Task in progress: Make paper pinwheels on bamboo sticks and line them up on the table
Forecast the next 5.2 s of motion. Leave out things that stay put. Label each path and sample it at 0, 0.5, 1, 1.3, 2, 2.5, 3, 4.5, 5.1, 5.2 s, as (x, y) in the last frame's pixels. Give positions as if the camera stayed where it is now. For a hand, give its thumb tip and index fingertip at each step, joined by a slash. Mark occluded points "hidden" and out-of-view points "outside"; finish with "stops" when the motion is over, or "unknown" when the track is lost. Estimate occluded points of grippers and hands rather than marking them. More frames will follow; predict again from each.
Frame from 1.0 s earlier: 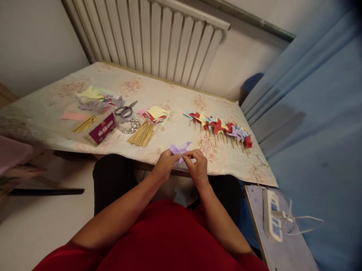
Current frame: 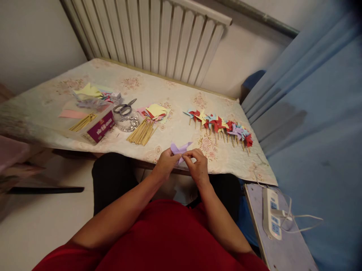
left hand: (184, 154)/(185, 151) (184, 155)/(185, 152) (180, 156)/(178, 159) (179, 156)/(177, 160) (177, 157)/(175, 160) (177, 157)/(175, 160) (176, 157)/(175, 160) stops

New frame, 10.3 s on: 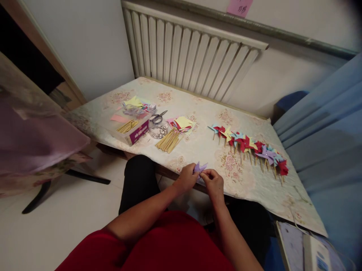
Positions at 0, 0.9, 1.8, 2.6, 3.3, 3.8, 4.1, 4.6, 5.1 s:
purple paper pinwheel: (200, 169) (202, 171) (200, 172) (201, 173) (201, 174) (202, 175) (221, 167) stops
left hand: (197, 172)/(196, 174) (198, 172)/(200, 171) (198, 173)/(199, 171) (202, 176)/(202, 173) (202, 176)/(202, 174) (202, 177)/(204, 174) (190, 164)/(190, 163) (180, 146)/(180, 146) (181, 145)/(181, 146)
right hand: (201, 173)/(203, 174) (200, 172)/(201, 172) (200, 173)/(200, 172) (201, 174)/(200, 173) (202, 175)/(201, 174) (202, 175)/(204, 175) (221, 167)/(223, 170) (224, 168)/(227, 170) (224, 167)/(227, 169)

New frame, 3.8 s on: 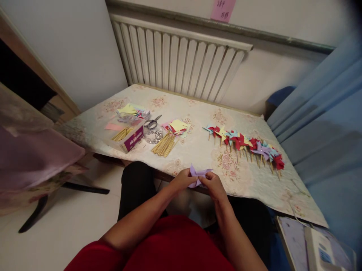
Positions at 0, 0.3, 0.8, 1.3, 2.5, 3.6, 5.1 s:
purple paper pinwheel: (199, 176) (217, 167) (220, 168) stops
left hand: (198, 179)/(200, 175) (187, 166)/(187, 166) (176, 150)/(176, 150) (177, 149)/(177, 149) (188, 160)/(188, 157) (198, 158)/(199, 155) (200, 158)/(199, 158)
right hand: (199, 176)/(200, 177) (217, 167)/(220, 169) (220, 167)/(224, 169) stops

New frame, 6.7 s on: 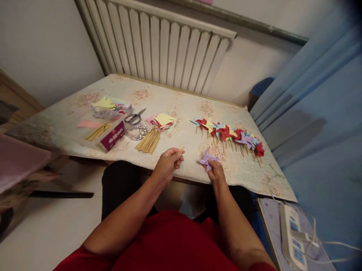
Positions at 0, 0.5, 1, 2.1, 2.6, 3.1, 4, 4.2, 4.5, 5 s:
purple paper pinwheel: (207, 160) (207, 160) (207, 160) (207, 160) (208, 160) (208, 160) (188, 168) stops
thin bamboo stick: (176, 164) (176, 163) (175, 165) (175, 168) (174, 170) (175, 170) (185, 157) (185, 157) (187, 158) (190, 159)
left hand: (184, 153)/(183, 154) (184, 154)/(180, 157) (183, 155)/(180, 158) (184, 156)/(180, 157) (183, 156)/(180, 157) (184, 157)/(184, 154) (187, 160)/(184, 160) (187, 161)/(183, 162) (188, 164)/(185, 162) (190, 166)/(186, 162)
right hand: (207, 160)/(210, 159) (208, 159)/(210, 159) (208, 160)/(210, 159) (208, 160)/(210, 159) (208, 160)/(211, 160) (208, 160)/(211, 160) (193, 166)/(194, 165) (190, 167)/(189, 169) (191, 167)/(189, 167) (192, 166)/(189, 165)

